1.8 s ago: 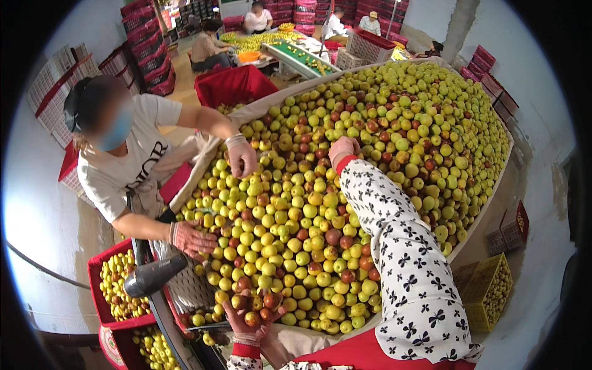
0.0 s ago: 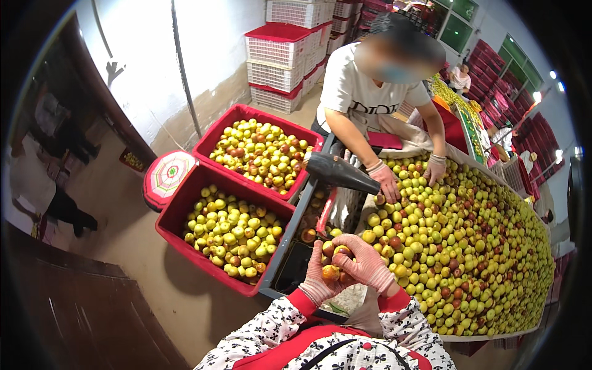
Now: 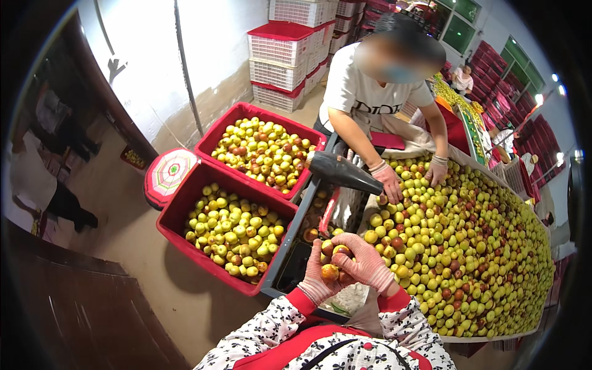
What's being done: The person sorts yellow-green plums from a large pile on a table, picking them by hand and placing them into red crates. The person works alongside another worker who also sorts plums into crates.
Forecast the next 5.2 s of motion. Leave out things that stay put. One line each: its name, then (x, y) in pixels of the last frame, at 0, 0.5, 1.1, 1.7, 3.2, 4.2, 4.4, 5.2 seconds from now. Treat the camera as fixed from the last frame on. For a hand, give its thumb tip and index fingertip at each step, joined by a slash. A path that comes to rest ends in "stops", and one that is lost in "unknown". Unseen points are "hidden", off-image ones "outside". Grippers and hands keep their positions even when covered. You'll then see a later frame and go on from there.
handful of red-brown plums: (335, 262) (285, 246) (261, 165) hidden hidden hidden hidden hidden
left hand: (314, 241)/(344, 247) (263, 229)/(292, 225) (244, 159)/(257, 159) (226, 210)/(220, 205) (387, 318)/(402, 306) (409, 270)/(414, 265) (412, 278)/(420, 272) (379, 261)/(389, 251)
right hand: (334, 259)/(336, 243) (290, 245)/(294, 221) (347, 258)/(347, 248) (359, 287)/(358, 282) (421, 289)/(421, 278) (439, 242)/(445, 233) (425, 238)/(434, 225) (436, 290)/(444, 279)

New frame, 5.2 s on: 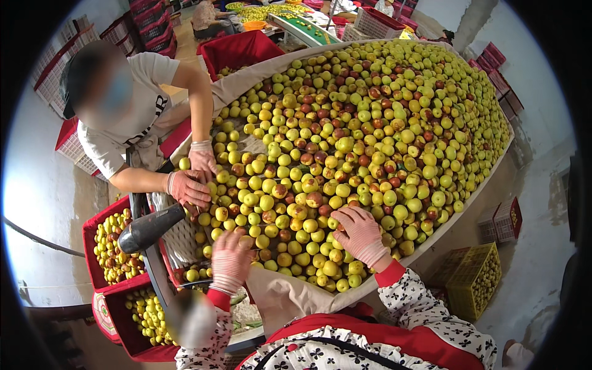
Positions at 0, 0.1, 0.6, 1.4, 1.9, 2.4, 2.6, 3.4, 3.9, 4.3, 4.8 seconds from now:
handful of yellow and red plums: hidden hidden hidden hidden hidden hidden hidden hidden hidden (276, 264) (294, 292)
left hand: (251, 256)/(251, 241) (280, 263)/(285, 248) (257, 252)/(253, 229) (269, 238)/(264, 213) (271, 258)/(271, 244) (279, 253)/(282, 234) (275, 249)/(278, 238) (273, 246)/(273, 240) (270, 228)/(266, 211) (283, 271)/(274, 252) (301, 296)/(293, 279)
right hand: (336, 234)/(335, 215) (334, 234)/(333, 216) (334, 235)/(334, 225) (333, 234)/(332, 221) (276, 226)/(281, 198) (267, 199)/(264, 192) (299, 163)/(294, 158) (347, 169)/(350, 167) (449, 268)/(453, 264) (364, 235)/(364, 222) (303, 229)/(300, 211)

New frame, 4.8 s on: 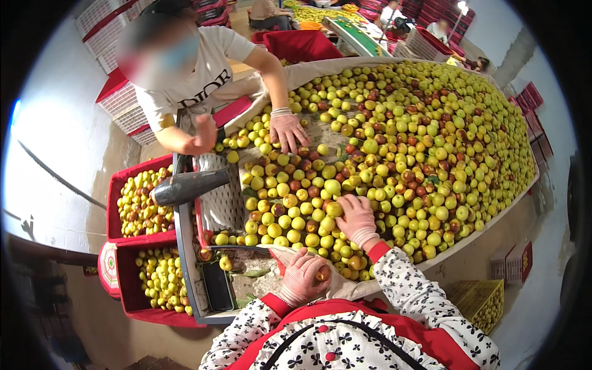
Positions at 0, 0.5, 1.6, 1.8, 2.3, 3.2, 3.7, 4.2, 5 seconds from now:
handful of yellow and red plums: (321, 274) (277, 218) (298, 219) (309, 225) (292, 210) (284, 219) (296, 227) (288, 225) (291, 223)
left hand: (326, 279)/(324, 260) (278, 209)/(278, 204) (299, 229)/(295, 209) (317, 233)/(312, 216) (297, 212)/(287, 203) (262, 211)/(285, 203) (275, 210)/(298, 214) (267, 212)/(288, 213) (274, 213)/(291, 212)
right hand: (340, 218)/(340, 200) (315, 229)/(315, 217) (316, 235)/(316, 225) (319, 235)/(319, 221) (279, 159)/(274, 150) (291, 220)/(292, 200) (365, 202)/(373, 184) (311, 182)/(306, 160) (368, 99)/(371, 93)

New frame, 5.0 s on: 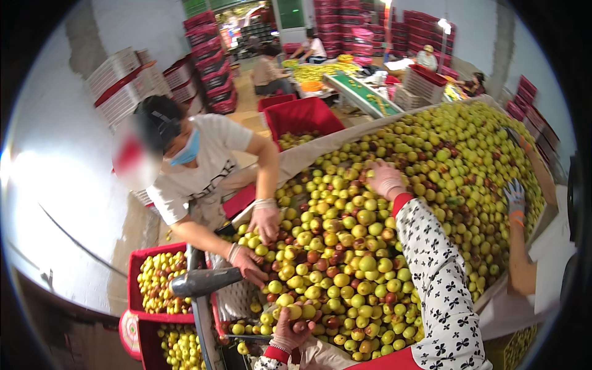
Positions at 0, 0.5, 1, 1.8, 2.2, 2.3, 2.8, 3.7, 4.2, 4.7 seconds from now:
handful of yellow and red plums: (300, 315) (297, 321) (296, 318) (309, 318) (311, 320) (311, 324) (273, 343) hidden hidden hidden
left hand: (282, 308)/(299, 305) (277, 314)/(296, 310) (272, 311)/(293, 308) (292, 298)/(310, 306) (295, 300)/(316, 303) (295, 305)/(319, 305) (252, 330)/(280, 322) (220, 340)/(216, 333) (307, 325)/(303, 310) (304, 327)/(303, 314)
right hand: (368, 176)/(370, 167) (346, 183)/(342, 171) (343, 210)/(337, 203) (346, 264)/(344, 257) (324, 293)/(323, 274) (315, 311)/(313, 290) (277, 351)/(275, 319) (327, 293)/(328, 276) (321, 194)/(323, 182) (301, 204)/(295, 200)

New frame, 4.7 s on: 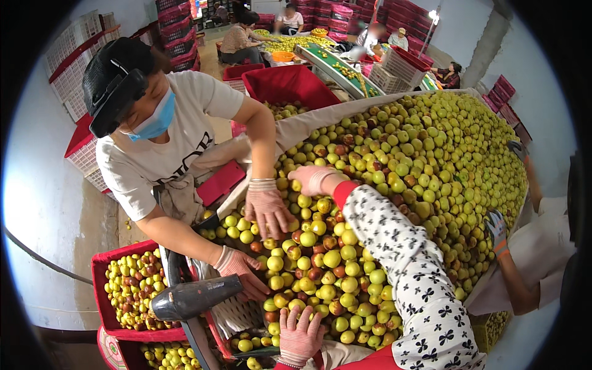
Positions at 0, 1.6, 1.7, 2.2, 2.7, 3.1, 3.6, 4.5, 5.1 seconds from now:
few red-yellow mottled plums: hidden hidden hidden hidden hidden hidden (397, 244) (356, 222) (333, 210)
left hand: (321, 328)/(319, 315) (306, 331)/(297, 317) (304, 330)/(296, 317) (308, 331)/(300, 317) (309, 329)/(299, 315) (308, 329)/(299, 316) (307, 330)/(299, 317) (310, 331)/(300, 319) (318, 331)/(303, 317)
right hand: (300, 183)/(290, 177) (284, 307)/(278, 290) (306, 274)/(300, 264) (306, 272)/(304, 261) (336, 230)/(336, 227) (336, 253)/(328, 245) (412, 228)/(404, 218) (367, 181)/(367, 177) (340, 217)/(338, 204)

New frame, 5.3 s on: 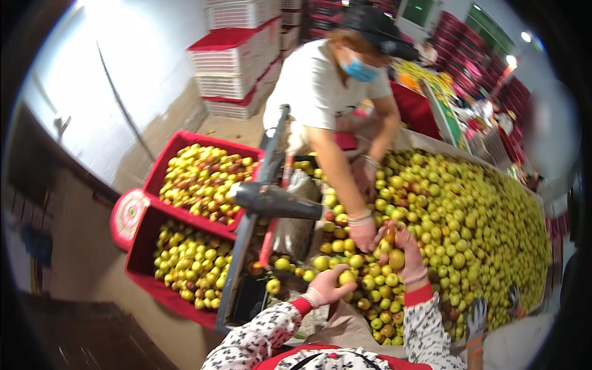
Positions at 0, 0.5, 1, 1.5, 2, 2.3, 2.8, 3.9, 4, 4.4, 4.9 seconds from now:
handful of yellow-green plums: (347, 278) (344, 279) (341, 280) (335, 279) (336, 282) (330, 283) (337, 280) (346, 283) (343, 285) (337, 269) (336, 271)
left hand: (353, 286)/(347, 267) (347, 286)/(346, 271) (351, 286)/(337, 267) (343, 285)/(332, 271) (342, 286)/(332, 271) (337, 288)/(329, 272) (347, 286)/(336, 270) (329, 261)/(353, 268) (327, 263)/(354, 269) (315, 248)/(340, 250) (319, 247)/(345, 251)
right hand: (395, 233)/(386, 225) (237, 164)/(237, 157) (422, 185)/(420, 182) (412, 193)/(413, 192) (438, 165)/(436, 171) (428, 171)/(426, 169) (440, 187)/(438, 184) (358, 277)/(367, 262) (347, 286)/(359, 270) (379, 275)/(389, 260) (439, 250)/(444, 234)

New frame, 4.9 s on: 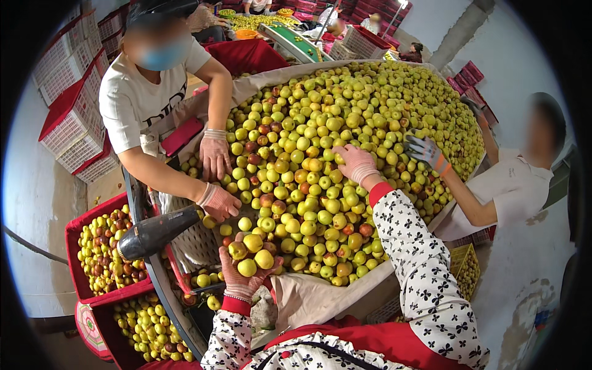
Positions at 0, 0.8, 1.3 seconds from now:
handful of yellow-green plums: (251, 254) (243, 257) (148, 326)
left hand: (218, 245)/(245, 230) (218, 248)/(243, 234) (132, 341)/(134, 316)
right hand: (342, 166)/(338, 150) (250, 273)/(236, 243) (269, 268)/(262, 244)

